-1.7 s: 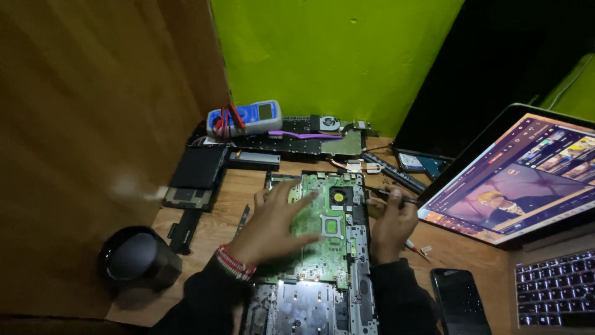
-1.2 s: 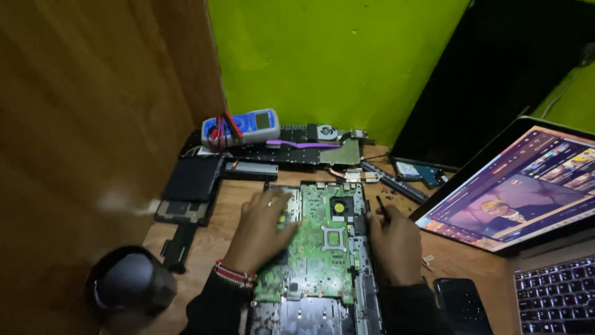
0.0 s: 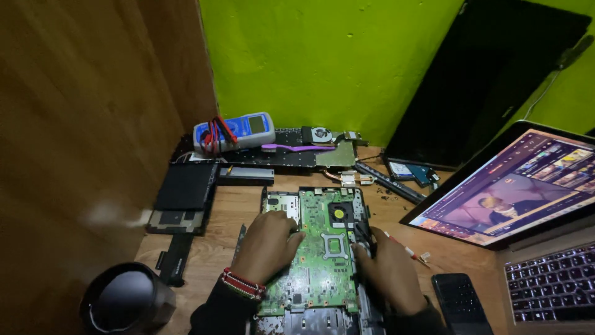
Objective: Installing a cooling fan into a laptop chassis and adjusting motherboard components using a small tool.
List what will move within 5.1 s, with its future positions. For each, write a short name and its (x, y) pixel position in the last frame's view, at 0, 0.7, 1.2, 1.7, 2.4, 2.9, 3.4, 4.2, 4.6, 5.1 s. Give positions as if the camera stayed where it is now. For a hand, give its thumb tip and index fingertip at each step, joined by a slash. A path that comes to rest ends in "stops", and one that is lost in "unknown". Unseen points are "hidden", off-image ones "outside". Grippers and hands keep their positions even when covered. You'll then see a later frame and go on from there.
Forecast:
green laptop motherboard: (309, 261) (308, 276) (309, 277) (322, 261) (340, 262) (293, 253) (290, 260) (295, 258) (295, 261) (287, 261)
black tweezers: (366, 239) (391, 247) (392, 239) (405, 244) (415, 253) (414, 261) (418, 253) (374, 217) (363, 218) (363, 221)
left hand: (305, 236)/(288, 244) (299, 311)/(322, 251) (318, 275)/(316, 252) (330, 276)/(335, 229) (351, 266)/(351, 244) (308, 233)/(287, 232) (296, 269)/(303, 233) (300, 249)/(304, 234) (297, 252)/(304, 237) (286, 260)/(296, 235)
right hand: (355, 245)/(368, 236) (373, 248)/(386, 232) (384, 233)/(382, 228) (395, 236)/(391, 228) (404, 238)/(384, 243) (401, 239)/(381, 246) (414, 249)/(399, 240) (367, 214)/(367, 216) (362, 216)/(362, 213) (362, 218)/(360, 219)

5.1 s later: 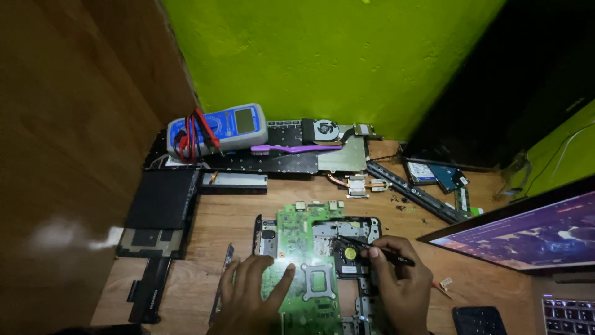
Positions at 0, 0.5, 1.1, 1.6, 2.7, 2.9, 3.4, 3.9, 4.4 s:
green laptop motherboard: (284, 290) (293, 299) (306, 307) (309, 307) stops
black tweezers: (376, 250) (376, 256) (375, 262) (376, 263) (379, 267) (378, 266) (395, 260) (387, 260) (378, 260)
left hand: (283, 286)/(293, 263) (287, 290)/(302, 272) (309, 295)/(308, 279) (307, 294)/(316, 277) (306, 290)/(321, 276) (304, 301)/(320, 274) (307, 286)/(316, 278) (308, 292)/(321, 276) (308, 293)/(321, 277)
right hand: (374, 247)/(372, 247) (373, 255)/(371, 259) (373, 259)/(369, 263) (373, 261)/(370, 263) (377, 263)/(370, 267) (375, 264)/(370, 266) (393, 261)/(387, 259) (383, 261)/(377, 255) (376, 261)/(370, 256)

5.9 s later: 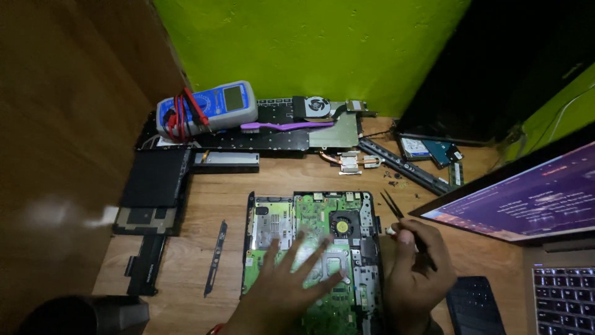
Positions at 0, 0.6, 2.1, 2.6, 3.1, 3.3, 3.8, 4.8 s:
black tweezers: (408, 229) (404, 224) hidden hidden hidden outside (416, 275) (401, 259)
left hand: (319, 306)/(346, 266) (289, 309)/(346, 292) outside/(366, 292) outside/(368, 291) outside/(359, 283) outside/(354, 281) outside/(343, 262) (332, 332)/(332, 250)

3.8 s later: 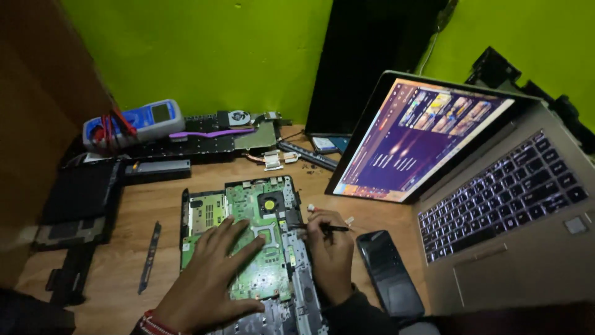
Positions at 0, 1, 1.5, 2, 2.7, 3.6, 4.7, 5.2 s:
black tweezers: (321, 227) (314, 223) (311, 225) (314, 223) (310, 224) stops
right hand: (314, 222)/(309, 229) (308, 224)/(313, 220) (305, 224)/(311, 212) (310, 222)/(309, 212) (306, 224)/(304, 215) (304, 225)/(301, 221) stops

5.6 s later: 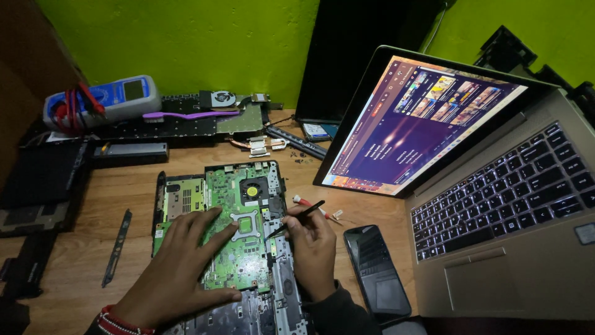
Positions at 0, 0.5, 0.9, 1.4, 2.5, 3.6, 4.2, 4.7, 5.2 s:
black tweezers: (296, 219) (299, 218) (299, 218) (300, 218) (302, 218) (302, 218) (302, 218) (302, 218) (320, 208)
left hand: (244, 297)/(239, 222) (244, 298)/(239, 223) (244, 296)/(239, 222) (245, 296)/(239, 221) (245, 284)/(242, 222) (492, 307)/(491, 275) (516, 326)/(498, 284) (453, 313)/(456, 296) (316, 229)/(329, 253)
right hand: (290, 218)/(289, 213) (294, 216)/(292, 212) (295, 215)/(294, 211) (296, 215)/(295, 212) (300, 214)/(300, 210) (301, 213)/(298, 208) (301, 213)/(298, 208) (301, 214)/(298, 211) (311, 218)/(303, 214)

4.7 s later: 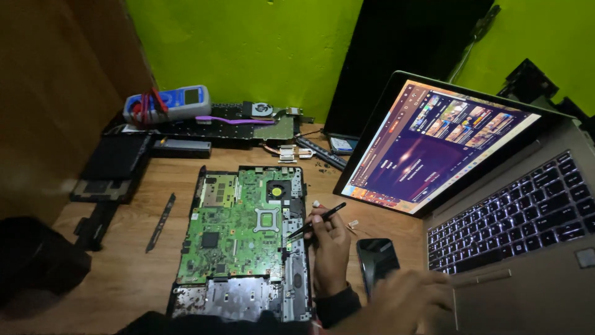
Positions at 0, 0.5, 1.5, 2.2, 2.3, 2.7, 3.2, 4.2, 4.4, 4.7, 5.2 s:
black tweezers: (316, 221) (333, 212) (317, 214) (317, 217) (317, 217) (314, 217) (311, 219) (320, 218) (316, 218) (315, 218) (321, 221)
left hand: (442, 320)/(449, 307) (324, 225)/(333, 248) (245, 289)/(254, 210) (251, 276)/(257, 224) (250, 277)/(257, 224) (248, 279)/(254, 225) (247, 282)/(253, 226) stops
right hand: (316, 216)/(314, 214) (324, 220)/(317, 216) (309, 219)/(315, 204) (310, 217)/(316, 204) (309, 218)/(314, 204) (306, 217)/(312, 205) (302, 222)/(304, 209) (314, 216)/(319, 213) (310, 217)/(315, 213) (308, 217)/(313, 214) (316, 216)/(320, 216)

